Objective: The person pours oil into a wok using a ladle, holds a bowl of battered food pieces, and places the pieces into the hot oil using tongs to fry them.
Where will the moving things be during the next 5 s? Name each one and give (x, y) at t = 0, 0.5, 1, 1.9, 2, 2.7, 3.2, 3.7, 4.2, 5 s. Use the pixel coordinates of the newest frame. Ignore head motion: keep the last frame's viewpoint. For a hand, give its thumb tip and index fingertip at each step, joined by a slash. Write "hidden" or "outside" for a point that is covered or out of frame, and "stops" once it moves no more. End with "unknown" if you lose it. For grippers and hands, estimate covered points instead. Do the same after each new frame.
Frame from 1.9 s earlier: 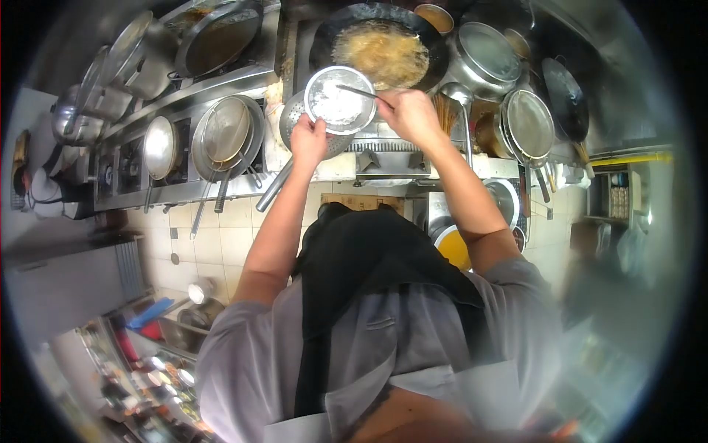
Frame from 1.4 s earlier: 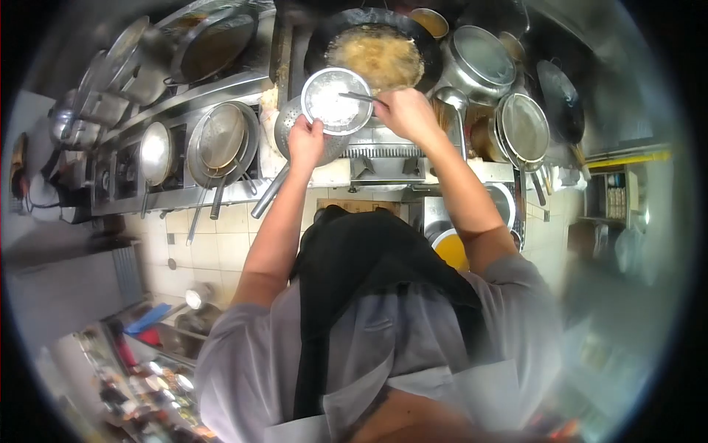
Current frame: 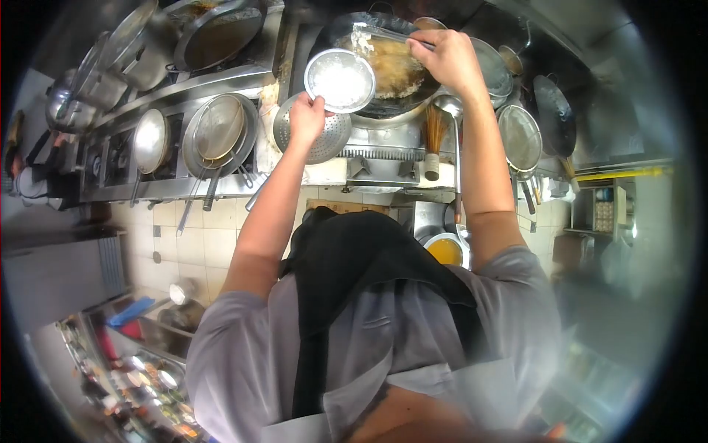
small steel bowl of batter: (340, 81) (304, 102) (297, 123) (334, 95) (335, 93) (326, 92) (297, 116) (325, 110) (350, 112) (330, 109)
metal tongs: (394, 35) (383, 17) (404, 9) (370, 81) (371, 76) (393, 30) (374, 57) (354, 115) (400, 90) (379, 93)
white battered food piece: (361, 41) (369, 26) hidden hidden hidden hidden hidden hidden hidden hidden
white battered food piece: hidden hidden hidden (333, 85) (333, 82) (349, 46) hidden hidden hidden hidden
left hand: (320, 96)/(321, 99) (288, 122)/(289, 127) (282, 144)/(285, 145) (312, 114)/(313, 113) (313, 112)/(313, 111) (307, 108)/(310, 109) (283, 138)/(285, 141) (306, 131)/(307, 133) (332, 129)/(329, 136) (311, 127)/(311, 130)
right hand: (411, 43)/(414, 36) (393, 18)/(396, 17) (417, 15)/(425, 19) (387, 90)/(389, 85) (388, 85)/(390, 80) (411, 40)/(415, 36) (384, 59)/(389, 58) (368, 122)/(377, 121) (417, 103)/(418, 103) (391, 104)/(397, 99)

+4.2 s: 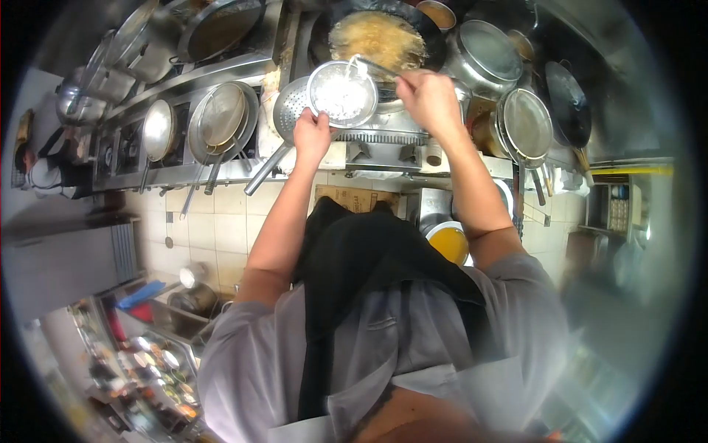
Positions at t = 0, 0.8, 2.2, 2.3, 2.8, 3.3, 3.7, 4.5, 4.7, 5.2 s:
small steel bowl of batter: (342, 94) (321, 93) (330, 83) (333, 80) (350, 56) (320, 72) (316, 78) (324, 73) (315, 74) (317, 71)
metal tongs: (383, 69) (364, 73) (362, 75) (373, 61) outside (418, 8) (431, 18) (373, 36) (386, 19) (368, 34)
white battered food piece: hidden hidden (333, 79) (340, 66) outside (398, 20) hidden hidden hidden hidden
white battered food piece: hidden hidden hidden hidden hidden hidden hidden (344, 36) (371, 23) hidden
left hand: (323, 112)/(321, 120) (302, 111)/(304, 113) (312, 101)/(314, 104) (315, 97)/(317, 100) (333, 71)/(333, 77) (307, 93)/(309, 97) (299, 97)/(302, 99) (306, 87)/(307, 91) (299, 91)/(301, 93) (301, 86)/(302, 94)
right hand: (400, 81)/(403, 81) (375, 84)/(383, 79) (378, 79)/(380, 76) (390, 66)/(391, 62) outside (433, 15)/(433, 14) (441, 28)/(448, 27) (388, 45)/(394, 44) (399, 22)/(407, 21) (382, 40)/(388, 33)

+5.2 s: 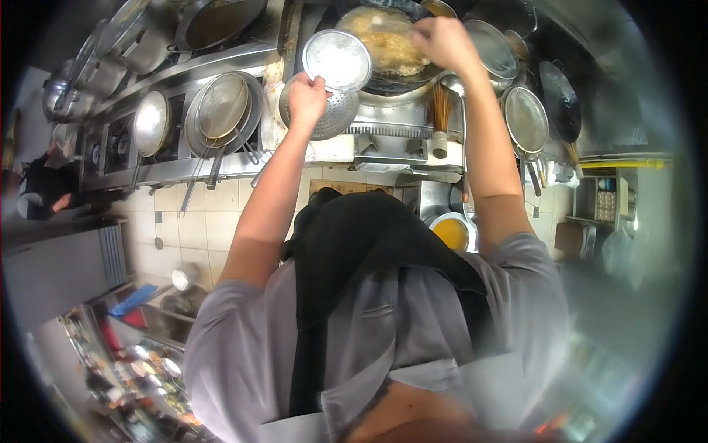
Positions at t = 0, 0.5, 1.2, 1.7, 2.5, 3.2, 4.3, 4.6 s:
small steel bowl of batter: (336, 61) (356, 60) (341, 59) (324, 77) (353, 79) stops
metal tongs: (397, 28) (385, 57) (410, 8) (414, 7) (416, 45) (370, 88) (376, 87) (380, 73)
white battered food piece: hidden (356, 57) (383, 15) hidden hidden hidden hidden hidden
left hand: (319, 76)/(318, 83) (336, 74)/(334, 77) (324, 71)/(324, 75) (307, 96)/(309, 99) (333, 95)/(333, 96) stops
right hand: (412, 35)/(416, 30) (399, 65)/(404, 63) (425, 15)/(427, 12) (424, 15)/(432, 13) (434, 51)/(433, 49) (380, 93)/(385, 91) (388, 92)/(395, 92) (394, 81)/(401, 79)

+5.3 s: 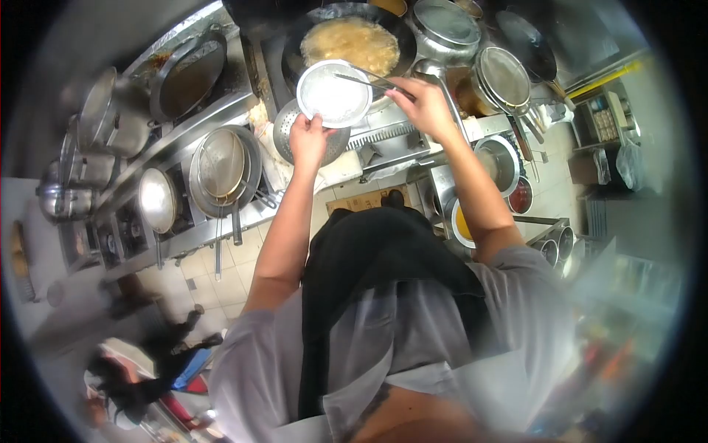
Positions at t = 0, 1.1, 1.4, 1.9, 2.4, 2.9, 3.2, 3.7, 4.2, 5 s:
small steel bowl of batter: (334, 93) (380, 61) (298, 295) (389, 413) hidden hidden hidden hidden hidden hidden
metal tongs: (374, 81) (451, 29) hidden hidden hidden outside (429, 45) (447, 51) (490, 83) (472, 243)
left hand: (318, 113)/(323, 115) (301, 168)/(299, 164) (303, 298)/(299, 292) (400, 403)/(397, 397) (378, 404)/(385, 406) (305, 334)/(315, 337) (300, 295)/(309, 299) (319, 281)/(322, 287) (311, 265)/(315, 272) (314, 273)/(313, 280)
right hand: (391, 95)/(393, 83) (450, 36)/(451, 38) (429, 33)/(430, 36) (366, 74)/(368, 74) (432, 34)/(435, 33) outside (444, 59)/(444, 57) (461, 68)/(460, 63) (496, 123)/(512, 102) (460, 273)/(479, 262)

